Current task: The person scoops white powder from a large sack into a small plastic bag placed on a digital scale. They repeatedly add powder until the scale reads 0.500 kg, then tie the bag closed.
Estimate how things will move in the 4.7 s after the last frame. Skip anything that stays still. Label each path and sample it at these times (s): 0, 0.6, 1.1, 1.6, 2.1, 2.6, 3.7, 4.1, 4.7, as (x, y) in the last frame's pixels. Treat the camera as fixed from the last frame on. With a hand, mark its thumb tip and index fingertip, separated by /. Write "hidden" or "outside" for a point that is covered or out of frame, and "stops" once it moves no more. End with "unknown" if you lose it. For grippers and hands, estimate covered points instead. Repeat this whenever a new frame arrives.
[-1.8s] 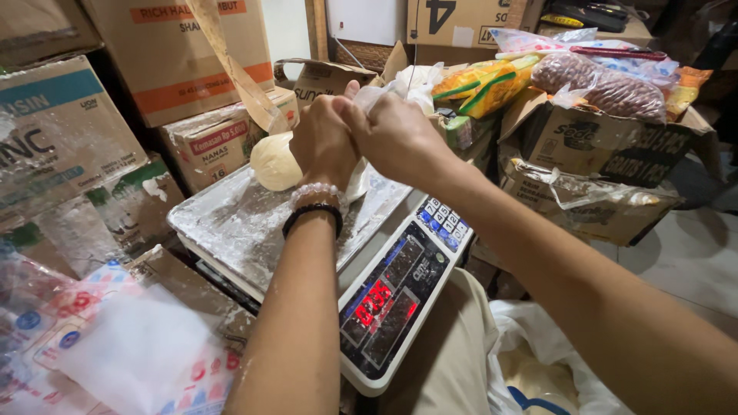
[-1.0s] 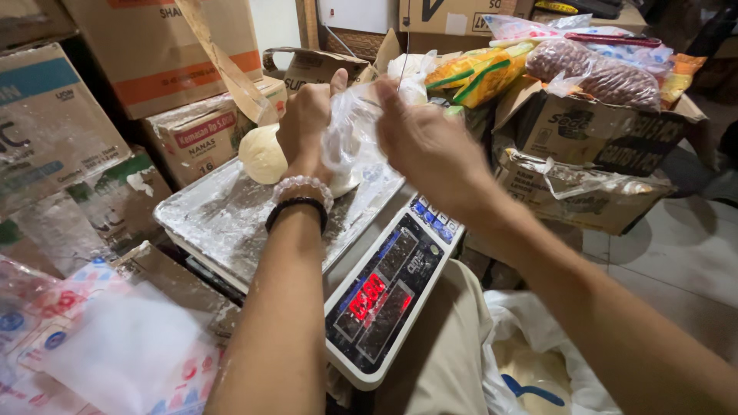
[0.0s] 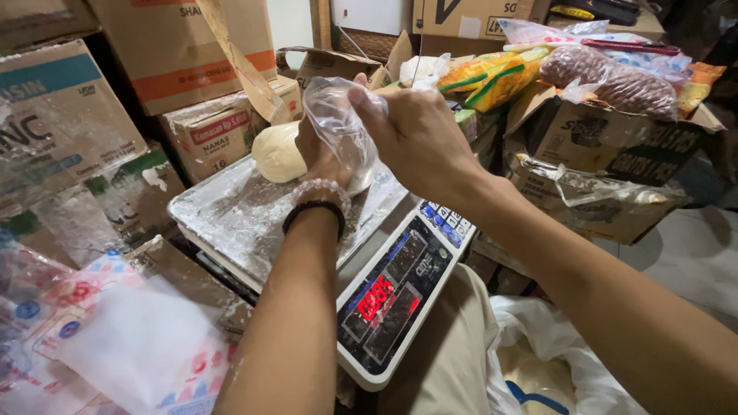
small clear plastic bag of powder: (357, 161) (360, 157) (360, 158) (364, 164) (363, 158) (362, 171) (349, 174) (344, 169) (337, 163)
left hand: (364, 98)/(354, 118) (366, 109)/(352, 112) (372, 96)/(355, 119) (354, 112)/(342, 107) (348, 145)/(337, 113) (365, 93)/(361, 117) (362, 82)/(354, 123) (352, 92)/(355, 123) (361, 89)/(318, 89)
right hand: (357, 97)/(387, 143) (378, 122)/(404, 97) (366, 100)/(388, 156) (382, 114)/(399, 183) (332, 169)/(289, 126) (376, 123)/(389, 113) (362, 117)/(378, 128) (380, 63)/(402, 62) (349, 49)/(349, 63)

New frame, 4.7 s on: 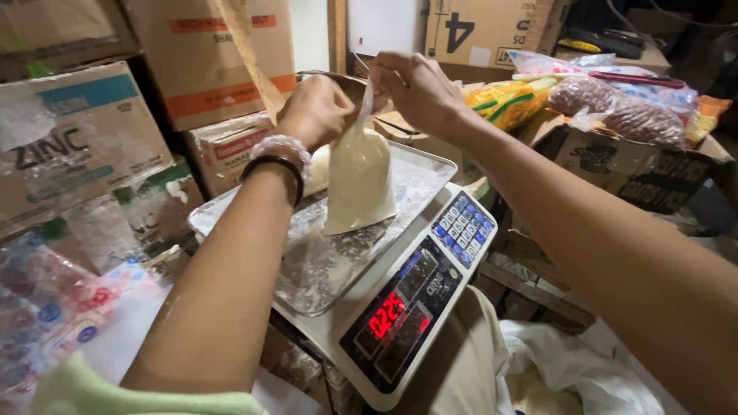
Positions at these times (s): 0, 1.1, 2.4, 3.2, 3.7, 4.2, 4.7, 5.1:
small clear plastic bag of powder: (360, 179) (356, 164) (348, 179) (341, 157) (345, 170) (347, 173) (352, 171) (353, 170)
left hand: (387, 110)/(345, 109) (352, 105)/(342, 103) (339, 116)/(325, 122) (329, 120)/(330, 128) (329, 112)/(332, 126) (322, 132)/(323, 130) (326, 133)/(332, 120) (330, 123)/(338, 113)
right hand: (378, 73)/(377, 86) (360, 97)/(367, 118) (350, 117)/(346, 136) (323, 137)/(312, 159) (348, 126)/(337, 134) (332, 121)/(350, 79) (333, 125)/(342, 78) (339, 119)/(345, 77)

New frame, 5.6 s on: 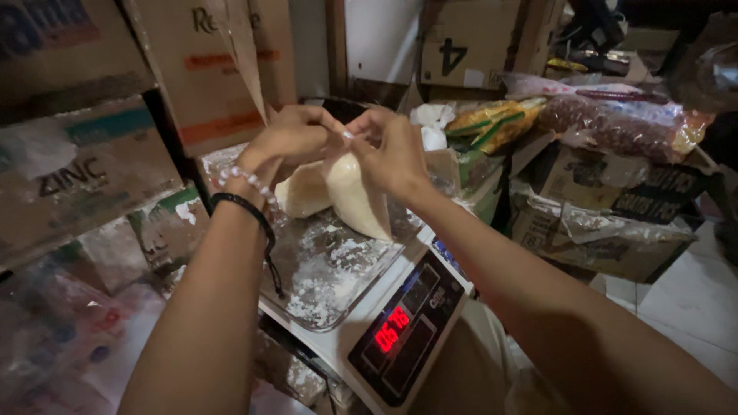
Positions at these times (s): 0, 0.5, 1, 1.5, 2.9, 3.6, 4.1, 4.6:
small clear plastic bag of powder: (356, 194) (360, 195) (364, 198) (363, 198) (355, 192) (339, 205) (308, 209) (292, 218)
left hand: (338, 140)/(339, 138) (355, 139)/(350, 136) (360, 139)/(358, 141) (355, 139)/(356, 141) (342, 121)/(346, 129) (327, 125)/(331, 131) (286, 132)/(289, 148) (253, 144)/(261, 158)
right hand: (347, 140)/(351, 135) (357, 140)/(361, 137) (367, 138)/(371, 136) (363, 137)/(370, 136) (357, 141)/(367, 143) (335, 155)/(336, 145) (300, 173)/(300, 165) (280, 191)/(282, 178)

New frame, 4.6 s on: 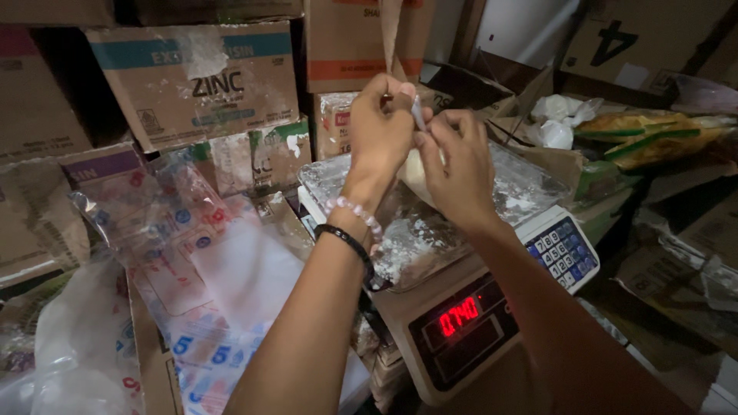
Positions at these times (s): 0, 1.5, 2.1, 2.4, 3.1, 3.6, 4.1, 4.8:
small clear plastic bag of powder: (421, 171) (399, 183) stops
left hand: (409, 85)/(411, 101) (354, 111)/(359, 124) (376, 139)/(395, 139) (362, 135)/(379, 144) (352, 134)/(371, 147) (379, 148)/(392, 149) (368, 152)/(383, 154) (375, 150)/(389, 148)
right hand: (420, 140)/(424, 127) (380, 166)/(381, 156) (383, 167)/(383, 155) (381, 170)/(380, 157) (378, 171)/(380, 162) (386, 167)/(388, 159) (382, 176)/(381, 166) (380, 176)/(381, 167)

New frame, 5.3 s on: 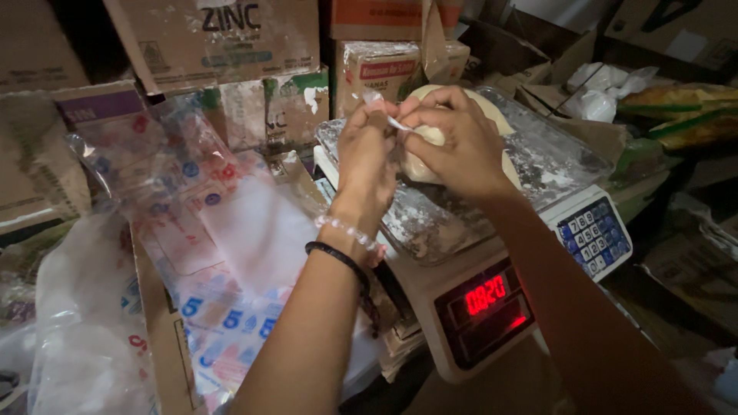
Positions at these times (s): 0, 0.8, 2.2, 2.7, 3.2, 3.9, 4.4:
left hand: (379, 105)/(393, 108) (384, 107)/(400, 113) (380, 114)/(397, 100) (362, 114)/(379, 123) (355, 112)/(375, 125) (387, 143)/(387, 149) (387, 147)/(377, 142)
right hand: (405, 141)/(403, 127) (407, 133)/(406, 128) (397, 157)/(397, 142) (390, 149)/(390, 144) (388, 151)/(392, 149) (389, 171)/(397, 131) (386, 179)/(393, 143)

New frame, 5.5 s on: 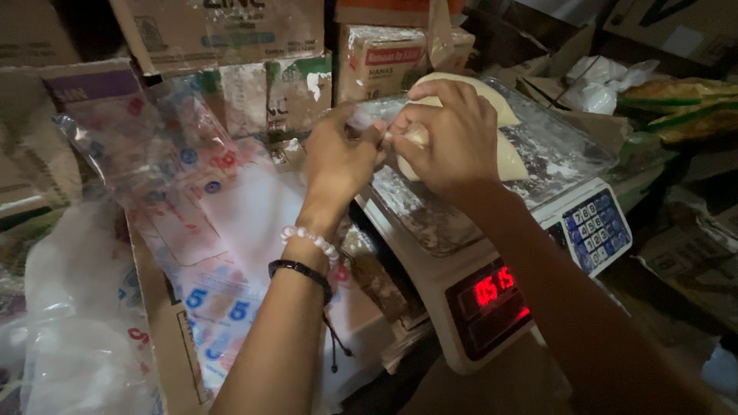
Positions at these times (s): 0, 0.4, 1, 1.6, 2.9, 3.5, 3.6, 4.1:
small clear plastic bag of powder: (436, 148) (439, 150) (439, 149) (433, 151) (421, 144) (437, 146) stops
left hand: (380, 126)/(371, 120) (371, 119)/(366, 112) (372, 117)/(370, 121) (367, 123)/(366, 130) (359, 117)/(361, 123) (356, 120)/(352, 130) stops
right hand: (395, 142)/(403, 137) (391, 146)/(401, 141) (389, 147)/(402, 138) (377, 151)/(397, 139) (400, 150)/(384, 140) (392, 141)/(398, 137) (391, 139)/(396, 138) (401, 152)/(400, 141)

